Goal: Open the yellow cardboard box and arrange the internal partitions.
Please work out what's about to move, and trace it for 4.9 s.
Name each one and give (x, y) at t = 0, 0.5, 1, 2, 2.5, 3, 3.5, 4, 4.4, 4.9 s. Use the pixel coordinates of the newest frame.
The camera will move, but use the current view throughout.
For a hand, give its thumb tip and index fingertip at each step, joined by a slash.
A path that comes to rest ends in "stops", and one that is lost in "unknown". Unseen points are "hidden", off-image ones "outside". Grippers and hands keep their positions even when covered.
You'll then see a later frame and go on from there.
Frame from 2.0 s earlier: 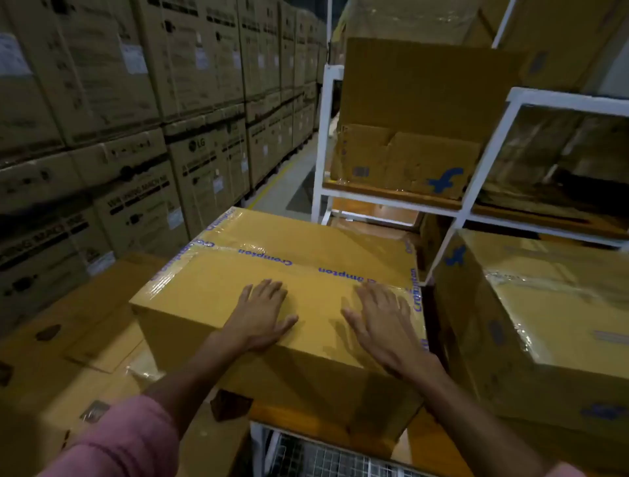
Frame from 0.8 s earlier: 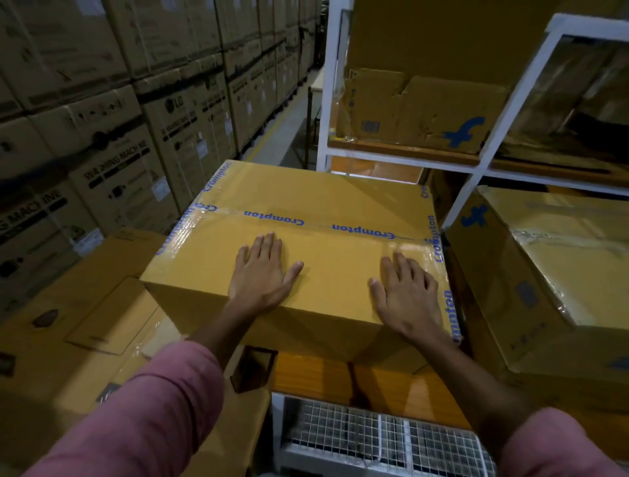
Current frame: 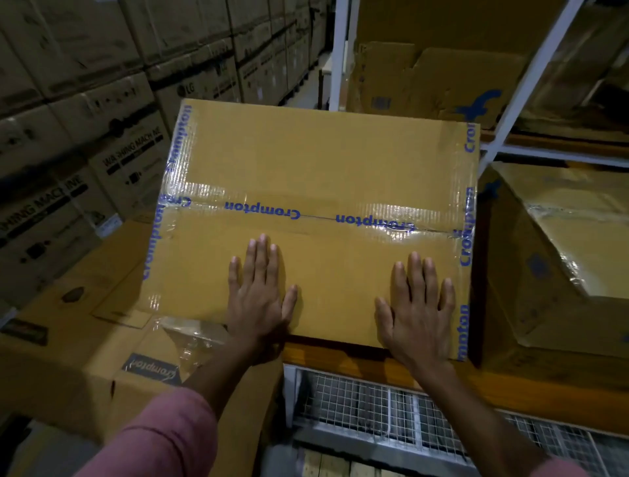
large yellow cardboard box with Crompton tape: (314, 224) (325, 191) (326, 194) (331, 199) (322, 220) (311, 235) (312, 239) (307, 254) (303, 271) (298, 284)
left hand: (290, 285)/(268, 245) (301, 256)/(282, 224) (301, 263)/(283, 231) (320, 158)/(303, 79) (306, 186)/(293, 103) (299, 232)/(269, 188) (283, 163)/(269, 162) (266, 232)/(255, 196) (257, 280)/(243, 228) (279, 297)/(262, 259)
right hand: (385, 299)/(407, 264) (379, 269)/(401, 244) (376, 277)/(396, 250) (374, 157)/(394, 94) (371, 191)/(399, 116) (387, 171)/(406, 182) (393, 210)/(409, 189) (403, 251)/(418, 214) (395, 304)/(418, 259) (367, 327)/(381, 296)

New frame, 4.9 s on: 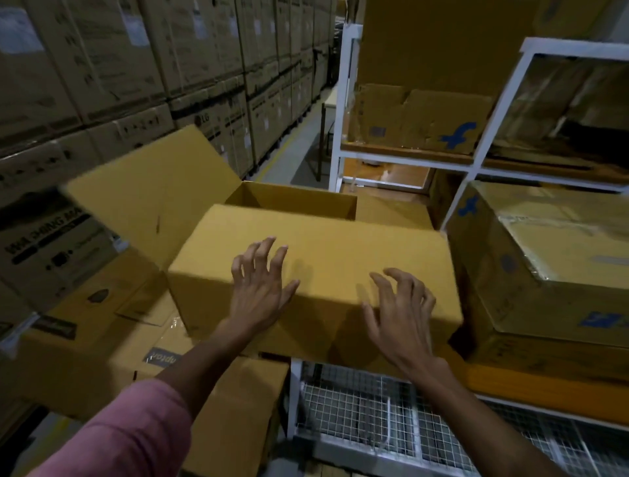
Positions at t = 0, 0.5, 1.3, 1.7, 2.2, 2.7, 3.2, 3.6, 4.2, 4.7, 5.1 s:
large yellow cardboard box with Crompton tape: (310, 270) (306, 270) (305, 267) (305, 268) (307, 267) (306, 266) (306, 270) (305, 269) (327, 286) (313, 296) (304, 280)
left hand: (294, 282)/(280, 252) (295, 278)/(286, 262) (289, 264)/(281, 250) (288, 262)/(280, 247) (241, 246)/(228, 238) (239, 245)/(226, 236) (242, 248)/(228, 241) (278, 226)/(268, 214) (298, 210)/(283, 222) (326, 320)/(312, 313) (307, 313)/(299, 308)
right hand: (366, 305)/(377, 280) (327, 279)/(335, 265) (314, 273)/(323, 260) (313, 272)/(322, 258) (312, 268)/(319, 254) (300, 259)/(307, 247) (298, 255)/(306, 246) (322, 214)/(328, 224) (367, 231)/(362, 238) (361, 323)/(357, 309) (355, 319)/(344, 302)

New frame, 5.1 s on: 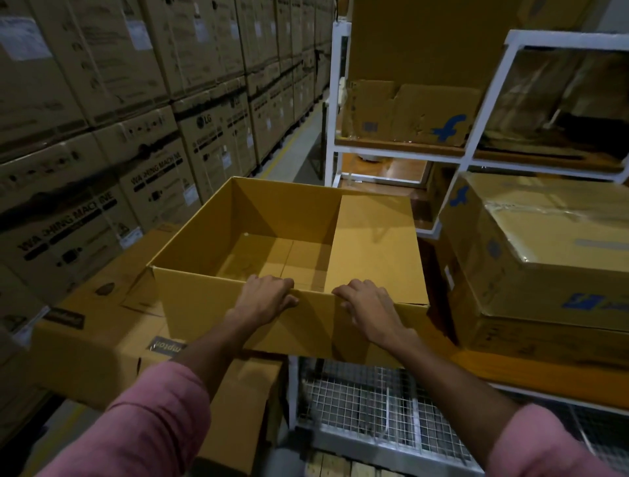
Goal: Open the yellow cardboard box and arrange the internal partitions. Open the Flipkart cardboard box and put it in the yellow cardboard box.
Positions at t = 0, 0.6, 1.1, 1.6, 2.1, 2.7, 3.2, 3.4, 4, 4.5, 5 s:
large yellow cardboard box with Crompton tape: (295, 266) (290, 275) (290, 275) (274, 264) (265, 268) (288, 270) (310, 273) (311, 277) (298, 269) stops
left hand: (299, 297)/(291, 293) (340, 226)/(335, 224) (357, 304)/(341, 299) (323, 297)/(311, 294) (309, 292)/(295, 292) (347, 298)/(334, 306) (378, 309)/(366, 314) (379, 309)/(366, 308) (418, 284)/(398, 247) (476, 231)/(468, 199) (550, 221)/(520, 201)
right hand: (344, 302)/(333, 287) (349, 324)/(342, 293) (392, 290)/(399, 259) (364, 283)/(378, 266) (353, 285)/(369, 271) (409, 291)/(411, 267) (441, 301)/(442, 273) (440, 299)/(444, 269) (433, 274)/(448, 245) (484, 213)/(494, 200) (569, 216)/(575, 207)

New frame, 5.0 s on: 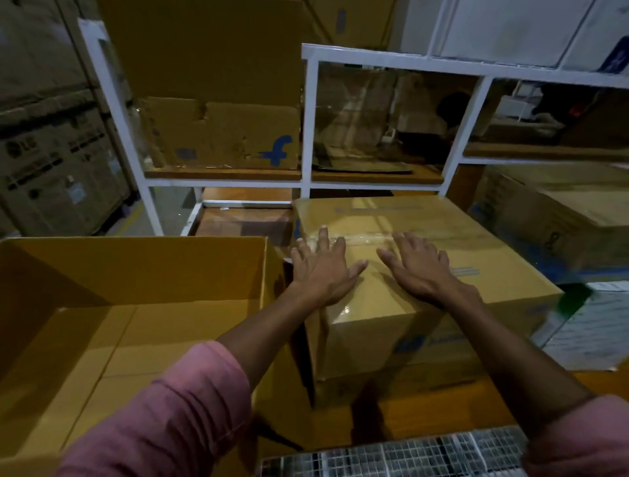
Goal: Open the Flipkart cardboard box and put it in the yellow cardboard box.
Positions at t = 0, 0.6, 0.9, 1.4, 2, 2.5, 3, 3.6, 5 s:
Flipkart cardboard box: (418, 275) (402, 276) (402, 270) (408, 252) (418, 222) (420, 229) (455, 180) (464, 240) (403, 282)
left hand: (364, 259)/(340, 235) (358, 223)/(329, 210) (353, 216)/(323, 205) (354, 196)/(325, 180) (363, 192)/(335, 134) (365, 189)/(342, 110) (377, 196)/(358, 150) (376, 280)/(353, 245) (458, 268)/(461, 248)
right hand: (382, 249)/(393, 234) (433, 219)/(439, 215) (430, 212)/(436, 209) (449, 197)/(458, 185) (469, 209)/(516, 157) (482, 190)/(511, 118) (514, 203)/(561, 165) (523, 253)/(532, 226) (446, 294)/(450, 260)

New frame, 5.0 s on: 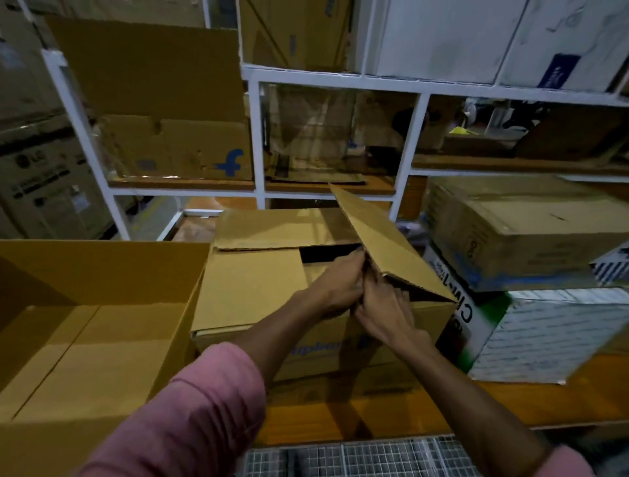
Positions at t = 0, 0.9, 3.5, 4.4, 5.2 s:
Flipkart cardboard box: (319, 285) (328, 281) (337, 281) (327, 284) (253, 252)
left hand: (366, 272)/(374, 254) (406, 258)/(415, 240) (406, 236)/(401, 198) (270, 254)/(236, 242) (166, 212)/(134, 196)
right hand: (354, 297)/(364, 265) (396, 280)/(407, 248) (417, 196)/(408, 191) (376, 251)/(380, 237) (310, 210)/(324, 193)

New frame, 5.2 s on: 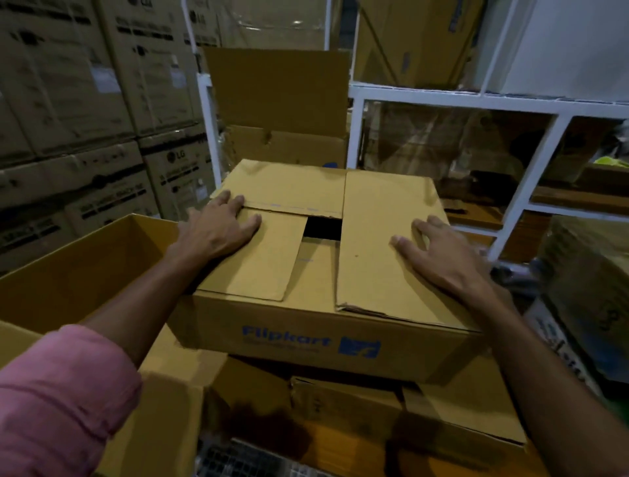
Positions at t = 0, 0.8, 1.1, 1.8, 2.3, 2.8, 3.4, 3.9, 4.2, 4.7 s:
Flipkart cardboard box: (329, 266) (133, 244) (127, 275) (158, 303) (151, 304) (103, 289) (149, 300) stops
left hand: (260, 214)/(239, 196) (84, 196)/(89, 181) (85, 235)/(94, 223) (123, 288)/(123, 267) (149, 301)/(155, 283) (163, 289)/(175, 282) (215, 341)/(230, 320) (202, 340)/(213, 325) (192, 333)/(201, 311) (182, 294)/(181, 258)
right hand: (396, 235)/(416, 218) (167, 218)/(207, 208) (158, 260)/(196, 250) (180, 311)/(219, 297) (177, 312)/(201, 301) (108, 266)/(117, 263) (223, 305)/(238, 305) (221, 310)/(238, 309) (211, 314)/(225, 314) (184, 299)/(202, 261)

